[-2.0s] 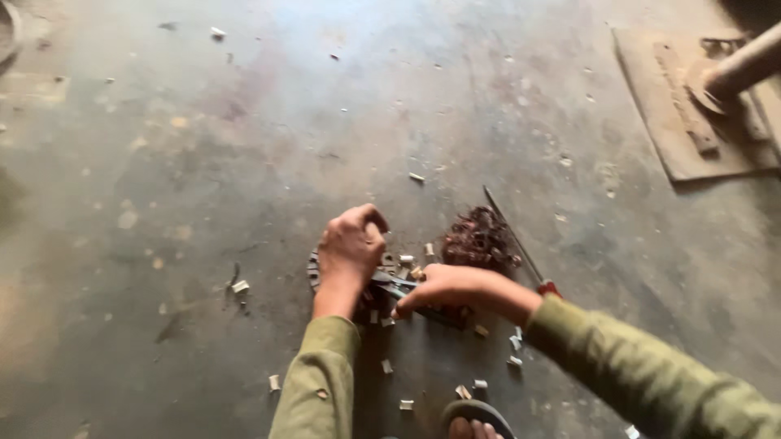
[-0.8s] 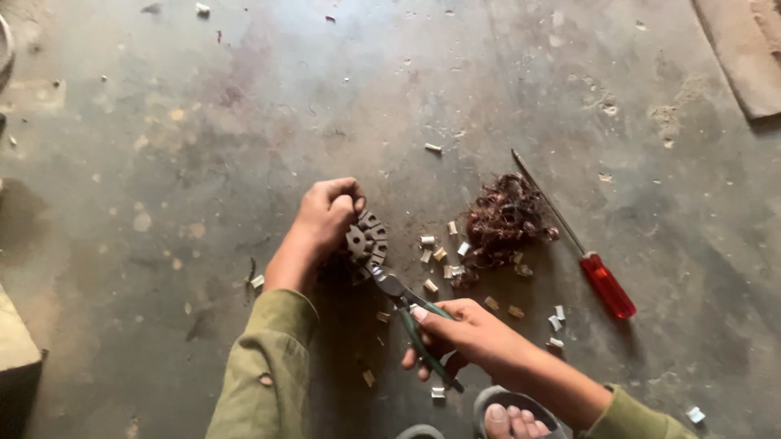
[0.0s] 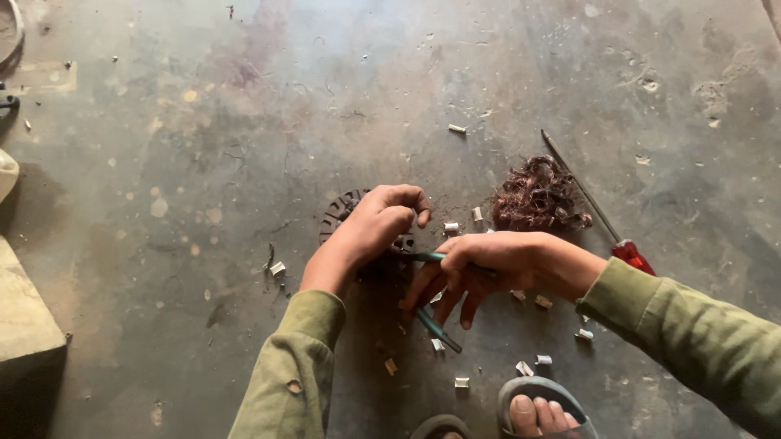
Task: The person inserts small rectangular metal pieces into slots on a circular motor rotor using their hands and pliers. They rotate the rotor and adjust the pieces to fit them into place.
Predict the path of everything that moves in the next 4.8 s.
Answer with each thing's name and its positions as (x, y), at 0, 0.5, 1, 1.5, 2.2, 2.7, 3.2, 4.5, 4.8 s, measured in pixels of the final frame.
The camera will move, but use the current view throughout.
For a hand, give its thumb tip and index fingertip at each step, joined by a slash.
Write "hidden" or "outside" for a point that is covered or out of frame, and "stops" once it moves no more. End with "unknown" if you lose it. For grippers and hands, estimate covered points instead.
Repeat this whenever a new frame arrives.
round slotted metal motor rotor: (367, 232) (364, 231) (367, 233) (363, 229) (368, 223) (372, 225) (377, 222) (383, 207) (374, 207)
green-handled pliers: (427, 285) (411, 267) (408, 279) (411, 274) (441, 292) (419, 277) (424, 249) (450, 272) (426, 261)
left hand: (407, 222)/(417, 225) (392, 213)/(400, 219) (394, 212)/(408, 220) (383, 182)/(373, 176) (364, 189)/(340, 186) (366, 196)/(344, 190) (368, 201)/(356, 194) (398, 154)/(393, 162) (399, 160)/(397, 160)
right hand: (447, 276)/(414, 298) (424, 274)/(418, 276) (393, 295)/(409, 308) (417, 294)/(437, 279) (446, 309)/(450, 309) (428, 282)/(396, 295) (438, 236)/(408, 278) (414, 252)/(437, 270) (397, 281)/(424, 267)

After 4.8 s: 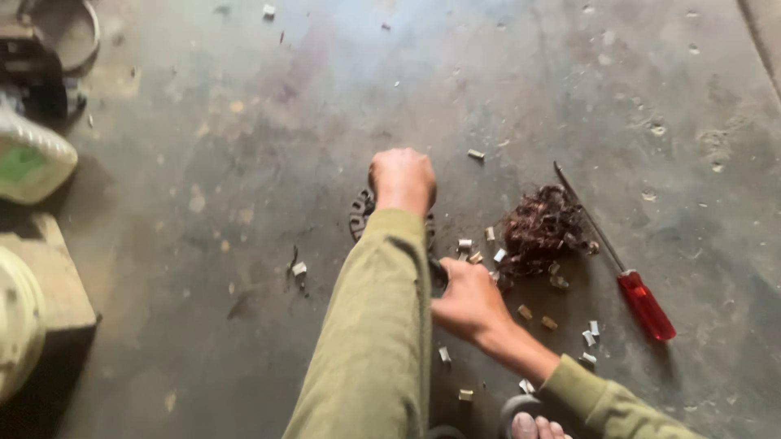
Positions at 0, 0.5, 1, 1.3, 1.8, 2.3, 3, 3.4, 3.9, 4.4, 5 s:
round slotted metal motor rotor: (390, 222) (368, 220) (367, 221) (382, 216) (374, 216) (374, 222) (380, 220) (378, 220) (359, 206) (359, 209) (371, 210)
green-handled pliers: (438, 276) (394, 270) (374, 290) (419, 315) (421, 278) (404, 276) (403, 247) (393, 247) (385, 283) (411, 287) (392, 275)
left hand: (418, 180)/(415, 180) (362, 197)/(356, 191) (351, 204)/(338, 196) (378, 178)/(375, 173) (375, 191)/(372, 183) (367, 208)/(366, 198) (375, 206)/(374, 202) (375, 201)/(376, 192) (348, 191)/(345, 182) (344, 183)/(338, 183) (358, 200)/(349, 187)
right hand: (409, 291)/(435, 282) (381, 288)/(387, 298) (363, 311)/(373, 313) (430, 337)/(428, 333) (428, 287)/(409, 301) (421, 277)/(383, 298) (408, 257)/(417, 266) (377, 255)/(404, 271) (395, 317)/(406, 304) (412, 315)/(405, 307) (403, 281)/(373, 281)

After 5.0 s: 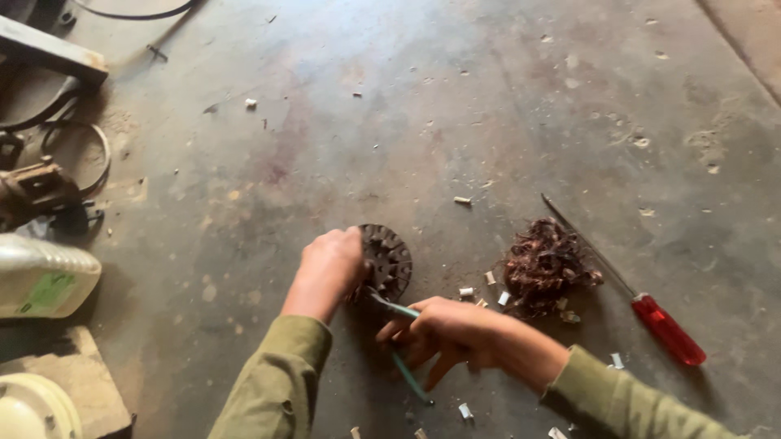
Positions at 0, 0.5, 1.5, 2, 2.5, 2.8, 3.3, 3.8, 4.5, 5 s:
round slotted metal motor rotor: (375, 265) (380, 263) (383, 261) (381, 257) (374, 259) (361, 259) (368, 263) (408, 299) (409, 295) (411, 289)
green-handled pliers: (402, 333) (412, 312) (409, 292) (414, 292) (413, 298) (433, 326) (443, 334) (471, 356) (499, 408) (499, 408)
left hand: (360, 258)/(350, 246) (371, 256)/(364, 248) (376, 243)/(371, 240) (383, 233)/(377, 228) (370, 209)/(365, 211) (345, 231)/(342, 224) (360, 252)/(340, 268) (399, 304)/(382, 305) (404, 281)/(385, 281) (406, 284)/(391, 279)
right hand: (413, 338)/(384, 341) (428, 308)/(394, 322) (409, 301)/(415, 311) (420, 321)/(435, 316) (404, 316)/(425, 306) (430, 351)/(439, 325) (441, 350)/(450, 355) (486, 370)/(495, 366) (420, 302)/(421, 300) (426, 295)/(417, 289)

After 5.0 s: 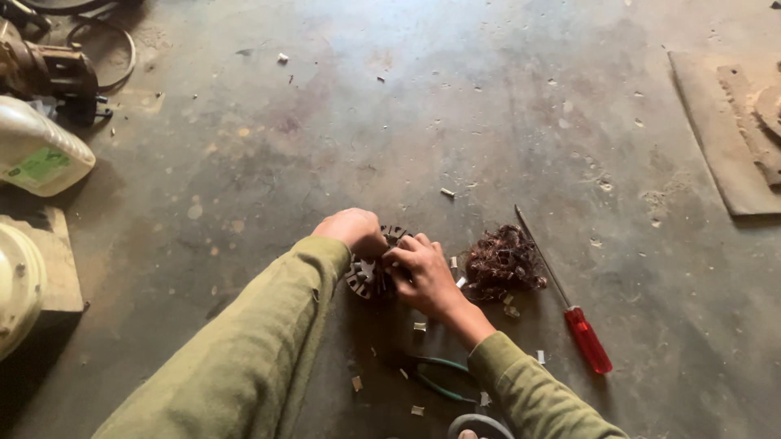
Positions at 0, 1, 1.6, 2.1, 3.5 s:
round slotted metal motor rotor: (381, 262) (392, 263) stops
left hand: (378, 255)/(364, 250) (395, 239)/(382, 242) (407, 245)/(395, 239) (346, 213)/(352, 210) (414, 274)/(408, 256)
right hand: (393, 270)/(387, 262) (392, 290)/(396, 267) (390, 287)/(400, 272) (394, 294)/(404, 277) (464, 276)/(464, 268)

